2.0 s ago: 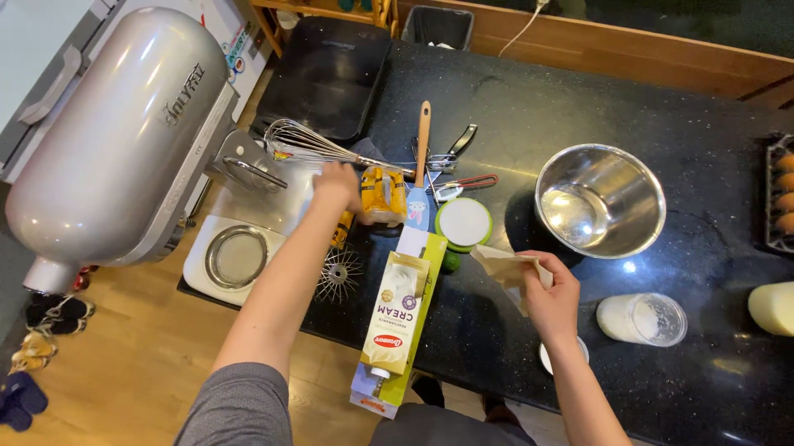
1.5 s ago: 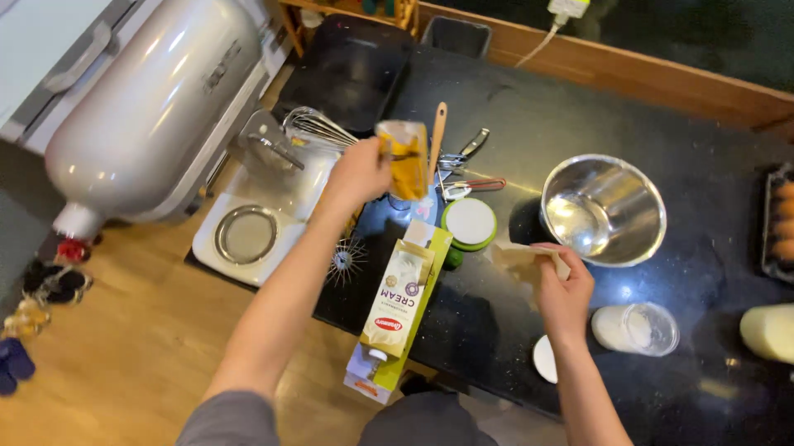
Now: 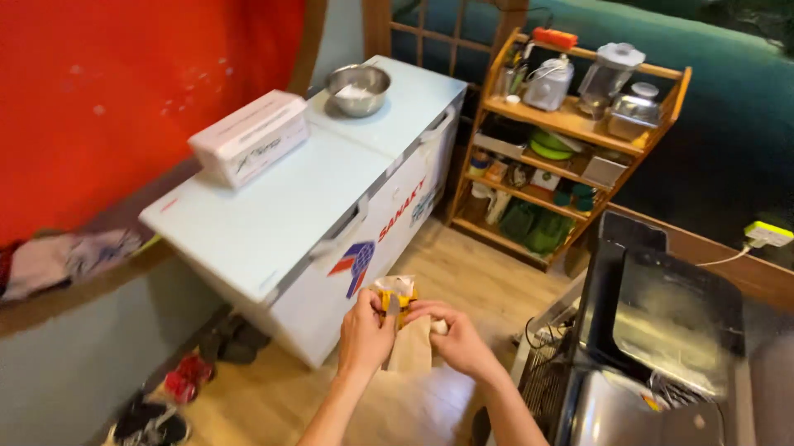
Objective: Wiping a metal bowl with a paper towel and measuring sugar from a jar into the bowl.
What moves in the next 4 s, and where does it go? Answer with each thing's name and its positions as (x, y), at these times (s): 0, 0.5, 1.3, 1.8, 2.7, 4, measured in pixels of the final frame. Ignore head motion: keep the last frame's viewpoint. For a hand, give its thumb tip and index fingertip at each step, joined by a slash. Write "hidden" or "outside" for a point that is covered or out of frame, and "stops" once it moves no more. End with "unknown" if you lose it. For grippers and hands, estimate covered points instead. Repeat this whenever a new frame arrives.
yellow butter wrapper: (395, 297) (487, 153) (650, 201) (656, 179) stops
beige parchment paper: (412, 343) (483, 179) (632, 207) (659, 192) stops
white paper towel: hidden hidden hidden hidden (560, 40) outside
left hand: (390, 315)/(378, 308) (476, 174)/(475, 163) (654, 161)/(653, 161) (669, 118)/(665, 132) outside outside
right hand: (429, 337)/(413, 324) (484, 177)/(478, 178) (637, 210)/(635, 214) (658, 195)/(660, 196) (564, 37)/(566, 30) outside

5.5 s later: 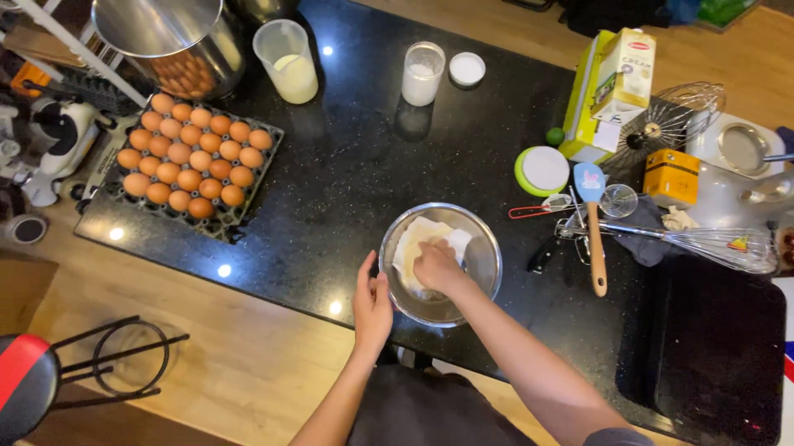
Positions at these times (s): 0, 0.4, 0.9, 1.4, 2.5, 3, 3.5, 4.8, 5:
white paper towel: (428, 248) (414, 252) (435, 238) (452, 240) (476, 309) (392, 272) (448, 215) (388, 228) (405, 281)
small metal mixing bowl: (440, 264) (449, 268) (451, 272) (455, 276) (455, 275) (456, 266) (451, 273) (457, 259) (456, 263)
left hand: (382, 276)/(375, 254) (381, 261)/(383, 246) (384, 261)/(386, 242) (386, 262)/(387, 244) (382, 256)/(385, 238) (375, 252)/(381, 236) (378, 253)/(383, 237) (352, 252)/(371, 236) (367, 248)/(373, 229)
right hand: (416, 258)/(420, 240) (402, 276)/(399, 266) (424, 253)/(426, 242) (447, 270)/(450, 264) (452, 311)/(454, 303) (394, 285)/(389, 271) (468, 225)/(458, 212) (388, 242)/(394, 238) (406, 300)/(405, 285)

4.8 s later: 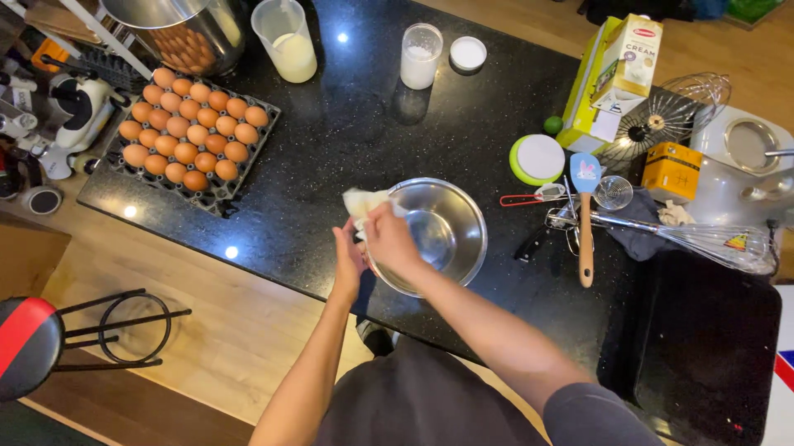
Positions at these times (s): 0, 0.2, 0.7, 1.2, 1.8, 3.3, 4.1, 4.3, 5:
white paper towel: (370, 208) (382, 260) (435, 214) (405, 241) (449, 220) (479, 222) (417, 169) (362, 190) (395, 293)
left hand: (334, 231)/(356, 217) (347, 227)/(357, 210) (367, 229)/(369, 211) (366, 227)/(368, 207) (366, 226)/(368, 206) (363, 226)/(364, 206) (355, 223)/(357, 206) stops
right hand: (368, 222)/(375, 218) (382, 279)/(383, 265) (456, 228)/(454, 221) (412, 251)/(408, 237) (420, 243)/(420, 230) (445, 245)/(448, 240) (421, 192)/(412, 183) (381, 197)/(368, 194) (388, 276)/(394, 272)

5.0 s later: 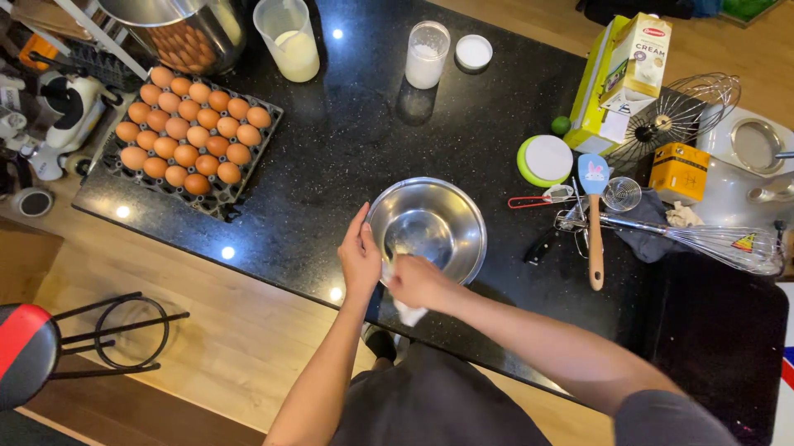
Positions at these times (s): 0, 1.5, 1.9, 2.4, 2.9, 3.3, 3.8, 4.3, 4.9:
white paper towel: (404, 297) (399, 251) (422, 201) (445, 204) (426, 200) (409, 196) (385, 190) (454, 177) (426, 169)
right hand: (397, 280)/(403, 276) (404, 257)/(401, 257) (422, 222)/(420, 222) (431, 234)/(435, 229) (457, 239)/(456, 233) (393, 253)/(395, 248) (388, 213)/(386, 204) (464, 204)/(461, 198) (441, 197)/(437, 186)

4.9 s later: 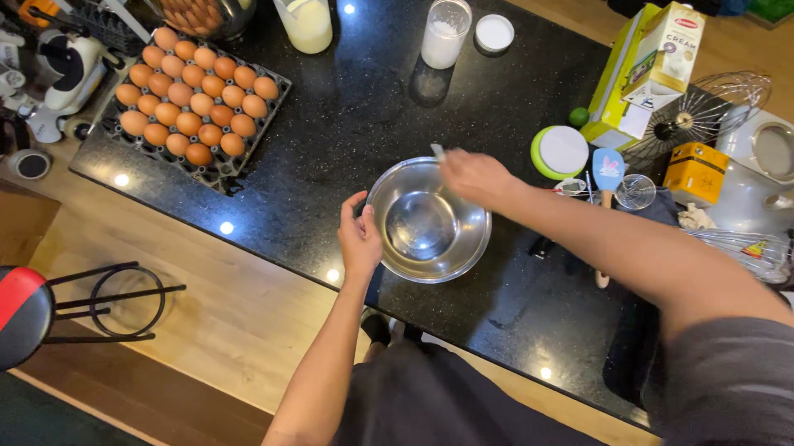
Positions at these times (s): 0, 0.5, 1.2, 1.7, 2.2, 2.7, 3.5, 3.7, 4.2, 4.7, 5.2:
white paper towel: (439, 154) (414, 251) (458, 243) (492, 237) hidden hidden hidden hidden hidden hidden (542, 369)
small metal mixing bowl: (428, 219) (429, 219) (432, 216) (434, 215) (433, 216) (441, 213) (442, 221) (447, 216) (440, 216) (438, 219) (429, 205)
left hand: (369, 208)/(365, 194) (371, 208)/(367, 188) (349, 202)/(352, 183) (379, 210)/(379, 185) (377, 209)/(378, 183) (385, 205)/(387, 180) (384, 209)/(385, 183) (389, 209)/(387, 182) (387, 207)/(387, 182) (388, 211)/(389, 188) (391, 215)/(384, 187)
right hand: (453, 184)/(449, 173) (408, 271)/(416, 271) (378, 240)/(378, 233) (493, 239)/(489, 239) (391, 226)/(390, 217) (417, 202)/(415, 196) (424, 257)/(432, 251) (436, 196)/(436, 192) (477, 227)/(476, 223) (406, 235)/(402, 228) (558, 372)/(553, 360)

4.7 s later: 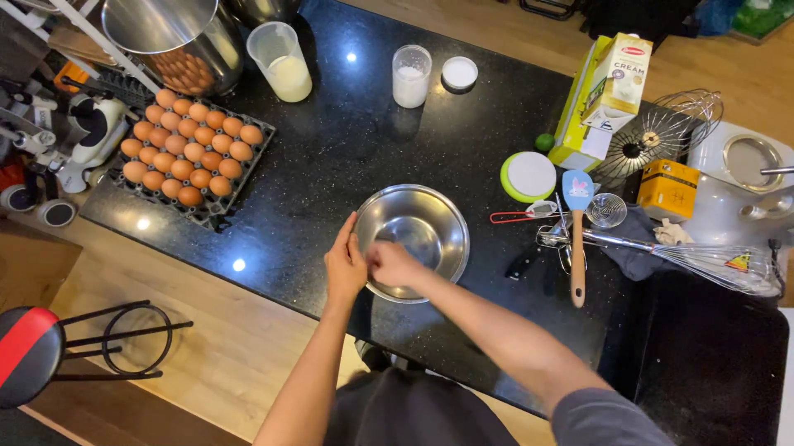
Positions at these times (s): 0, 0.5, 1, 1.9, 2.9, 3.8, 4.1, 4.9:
white paper towel: hidden (502, 386) (501, 415) outside (475, 437) outside hidden hidden
small metal mixing bowl: (411, 243) (401, 230) (401, 230) (401, 230) (401, 230) (401, 230) (401, 230) (400, 241)
left hand: (351, 237)/(352, 215) (348, 240)/(340, 214) (337, 235)/(333, 220) (430, 334)/(429, 309) (461, 434)/(462, 430) outside (510, 359)/(515, 349) (393, 95)/(365, 63)
right hand: (374, 259)/(371, 253) (518, 388)/(514, 377) outside outside (455, 423)/(462, 424) outside (538, 369)/(541, 360) (441, 261)/(448, 272)

